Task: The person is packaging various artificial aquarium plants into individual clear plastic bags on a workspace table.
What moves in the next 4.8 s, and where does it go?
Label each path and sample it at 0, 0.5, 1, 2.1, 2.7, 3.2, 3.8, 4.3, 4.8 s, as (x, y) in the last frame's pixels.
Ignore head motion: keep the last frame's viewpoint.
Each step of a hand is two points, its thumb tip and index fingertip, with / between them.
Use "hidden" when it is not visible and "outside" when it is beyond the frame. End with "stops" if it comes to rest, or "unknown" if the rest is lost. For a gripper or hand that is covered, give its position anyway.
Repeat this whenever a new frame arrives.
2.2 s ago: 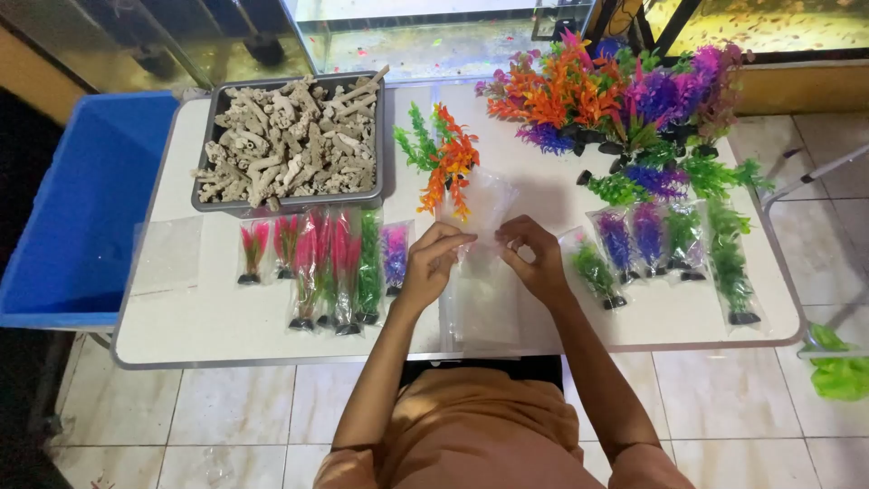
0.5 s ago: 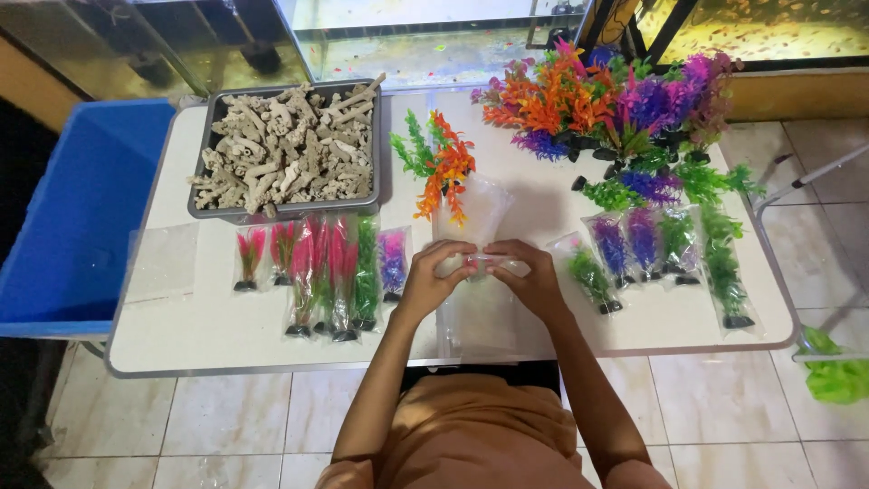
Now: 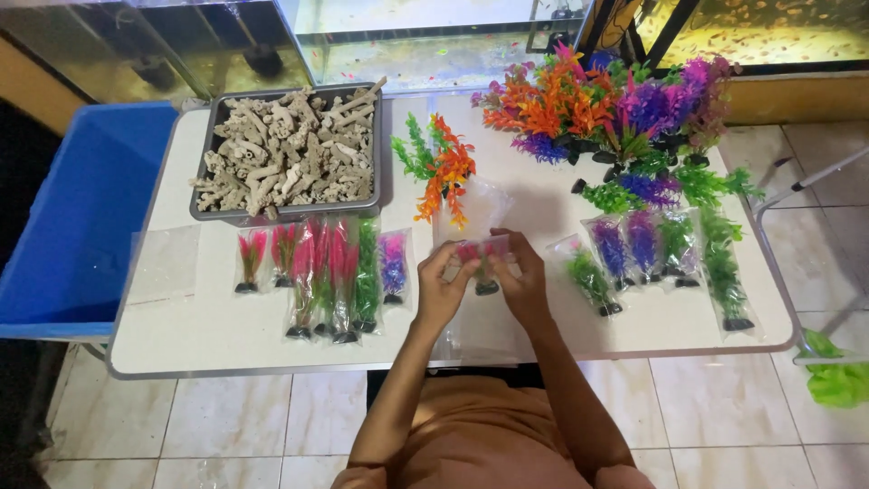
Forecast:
small pink and green plant in a clear bag: (483, 261) (481, 261) (484, 264) (420, 269) (344, 272) (241, 252) (245, 247) stops
left hand: (479, 260)/(474, 250) (466, 260)/(474, 250) (474, 260)/(480, 254) (407, 256)/(413, 254) (351, 290)/(335, 271) (229, 253)/(227, 248) (257, 250)/(246, 233) (266, 250)/(255, 232) (262, 247)/(242, 225)
right hand: (491, 251)/(492, 237) (506, 248)/(488, 266) (503, 254)/(491, 274) (434, 277)/(438, 268) (387, 289)/(393, 274) (558, 267)/(561, 262) (537, 289)/(540, 280) (531, 292)/(534, 283) (527, 294)/(530, 287)

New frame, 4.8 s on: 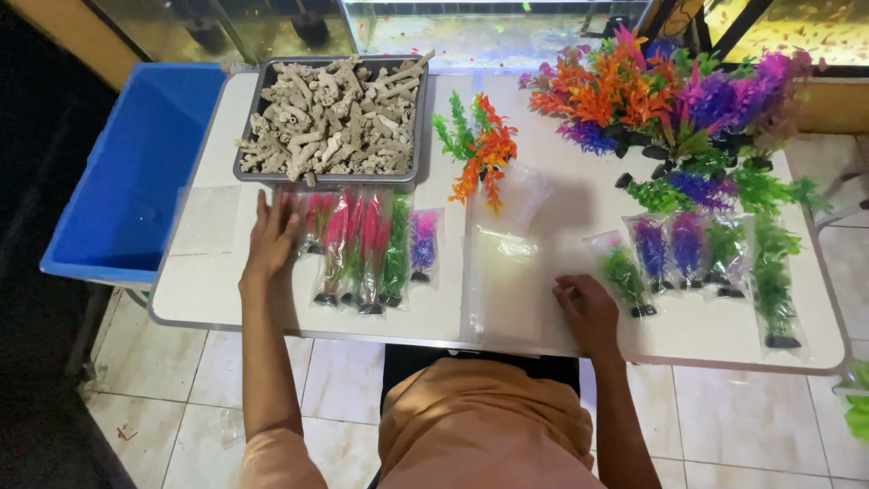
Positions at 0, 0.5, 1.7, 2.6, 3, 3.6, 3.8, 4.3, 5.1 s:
clear plastic bag: hidden hidden (517, 203) (528, 298) (505, 301) (516, 316) (520, 320) (506, 307) (491, 212)
left hand: (297, 215)/(280, 191) (474, 238)/(484, 217) (486, 212)/(525, 188) (502, 304)/(526, 274) (516, 304)/(505, 257) (511, 278)/(514, 259) (516, 280)/(519, 277) (499, 263)/(502, 247) (496, 218)/(484, 194)
right hand: (555, 288)/(559, 282) (555, 288)/(558, 282) (401, 349)/(400, 327) (552, 281)/(552, 275) (523, 289)/(524, 283) (539, 283)/(534, 288) (540, 283)/(534, 293) (531, 272)/(534, 271) (514, 197)/(515, 193)

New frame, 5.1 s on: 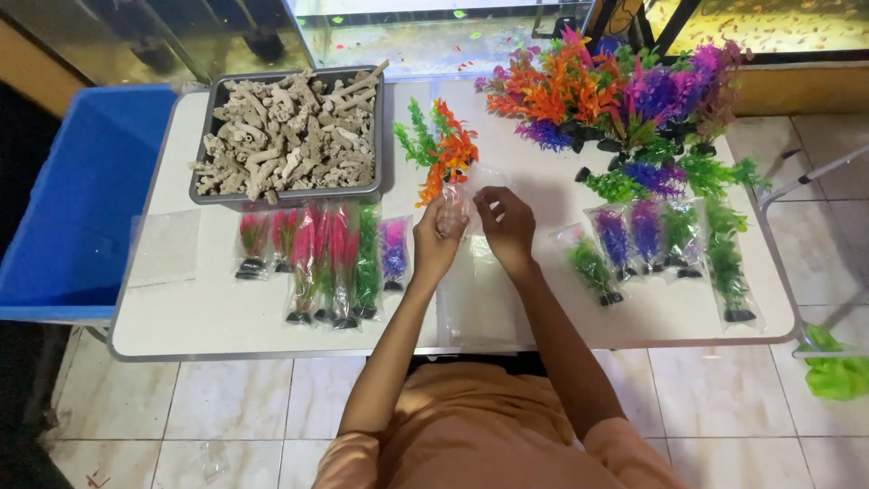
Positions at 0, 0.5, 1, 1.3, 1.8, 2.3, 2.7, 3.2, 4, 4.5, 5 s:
clear plastic bag: (459, 213) (468, 207) (435, 198) (414, 218) (441, 260) (470, 272) (480, 274) (474, 285) (467, 290) (456, 281) (411, 268)
left hand: (464, 219)/(450, 197) (471, 226)/(457, 204) (436, 211)/(427, 202) (393, 200)/(377, 205) (447, 279)/(417, 231) (476, 285)/(472, 264) (478, 272)/(479, 269) (464, 264)/(469, 264) (479, 307)/(474, 271) (481, 300)/(460, 248) (427, 267)/(414, 264)
right hand: (479, 197)/(480, 193) (490, 197)/(491, 194) (458, 226)/(470, 194) (461, 253)/(458, 238) (482, 260)/(477, 256) (496, 266)/(495, 251) (494, 273)/(503, 246) (492, 266)/(499, 249) (488, 271)/(495, 271) (491, 274)/(498, 271) (552, 181)/(560, 151)

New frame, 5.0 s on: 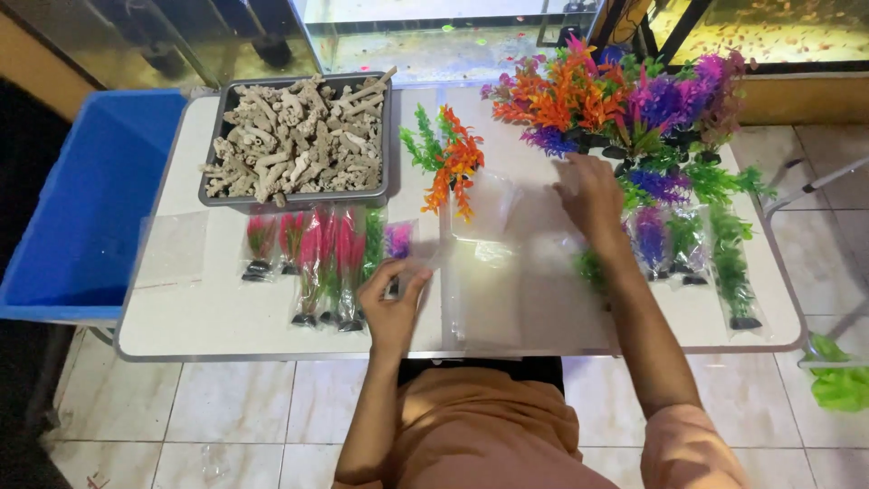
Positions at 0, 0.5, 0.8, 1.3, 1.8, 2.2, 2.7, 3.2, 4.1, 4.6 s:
clear plastic bag: (414, 272) (411, 280) (412, 291) (436, 307) (440, 306) (447, 312) (417, 297) (445, 321) (441, 319) (446, 314)
green leafy plant with pink tip and black base: (625, 192) (536, 190) (480, 286) (485, 298) (484, 293) (492, 297) (461, 256) (491, 303) stops
left hand: (430, 270)/(418, 268) (422, 274)/(414, 273) (425, 276)/(425, 275) (451, 298)/(450, 290) (465, 298)/(458, 279) (478, 312)/(473, 287) (427, 296)/(422, 284) (475, 325)/(469, 297) (471, 318)/(464, 294) (468, 311)/(465, 287)
right hand: (555, 186)/(563, 157) (527, 184)/(522, 176) (488, 287)/(461, 265) (470, 300)/(465, 290) (494, 296)/(466, 281) (490, 294)/(478, 290) (525, 322)/(527, 207) (528, 253)/(510, 280) (532, 258)/(515, 295) (506, 271)/(502, 300)

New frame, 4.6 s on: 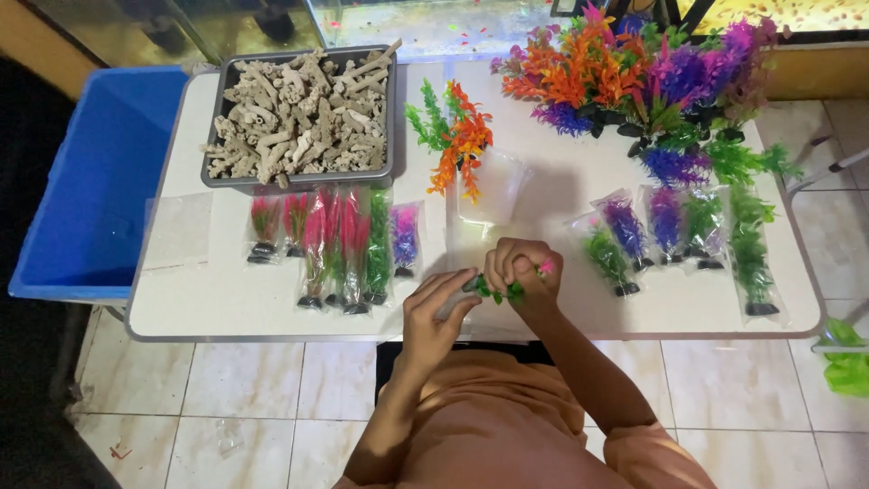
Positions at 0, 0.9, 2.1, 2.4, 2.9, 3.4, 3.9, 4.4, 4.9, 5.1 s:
green leafy plant with pink tip and black base: (504, 285) (499, 283) (487, 275) (492, 286) (496, 303) (486, 296) (502, 303) stops
left hand: (477, 296)/(475, 272) (483, 301)/(478, 272) (464, 295)/(457, 273) (470, 300)/(465, 274) (483, 307)/(476, 281) (476, 303)/(463, 282) (489, 320)/(475, 282) (487, 317)/(477, 276) (492, 308)/(481, 276) (492, 307)/(483, 272)
right hand: (518, 256)/(512, 286) (532, 226)/(525, 263) (490, 320)/(475, 257) (494, 289)/(498, 283) (493, 299)/(507, 313) (479, 342)/(478, 271) (500, 310)/(513, 295) (490, 311)/(486, 296) (495, 299)/(491, 294) (495, 299)/(488, 296)

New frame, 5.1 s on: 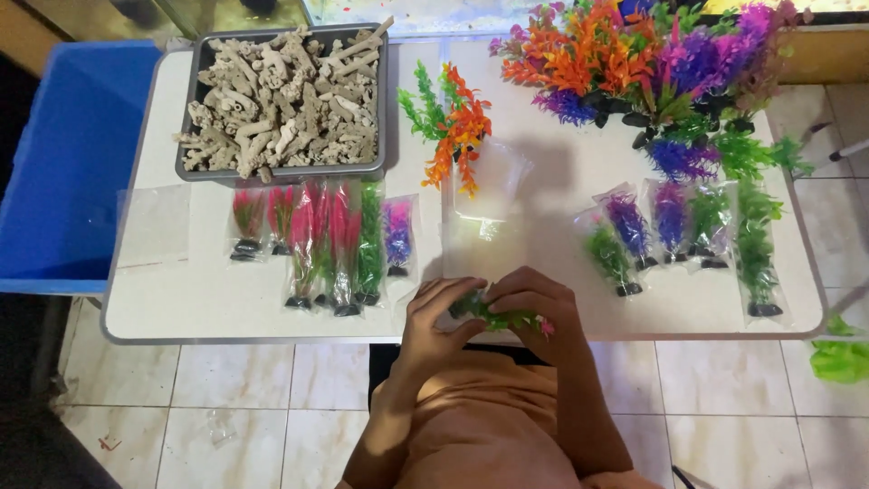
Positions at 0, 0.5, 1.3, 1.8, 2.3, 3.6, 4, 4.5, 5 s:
green leafy plant with pink tip and black base: (500, 315) (486, 307) (484, 301) (484, 305) (485, 306) (498, 312) (488, 308) stops
left hand: (489, 316)/(481, 280) (484, 312)/(480, 284) (489, 315)/(476, 274) (485, 312)/(478, 283) (459, 303)/(465, 286) (487, 325)/(472, 286) stops
right hand: (494, 311)/(486, 308) (494, 304)/(494, 304) (499, 299)/(493, 307) (496, 302)/(491, 319) (477, 327)/(481, 271) (494, 310)/(486, 323) (486, 333)/(511, 262) (489, 320)/(506, 254) (481, 312)/(477, 291)

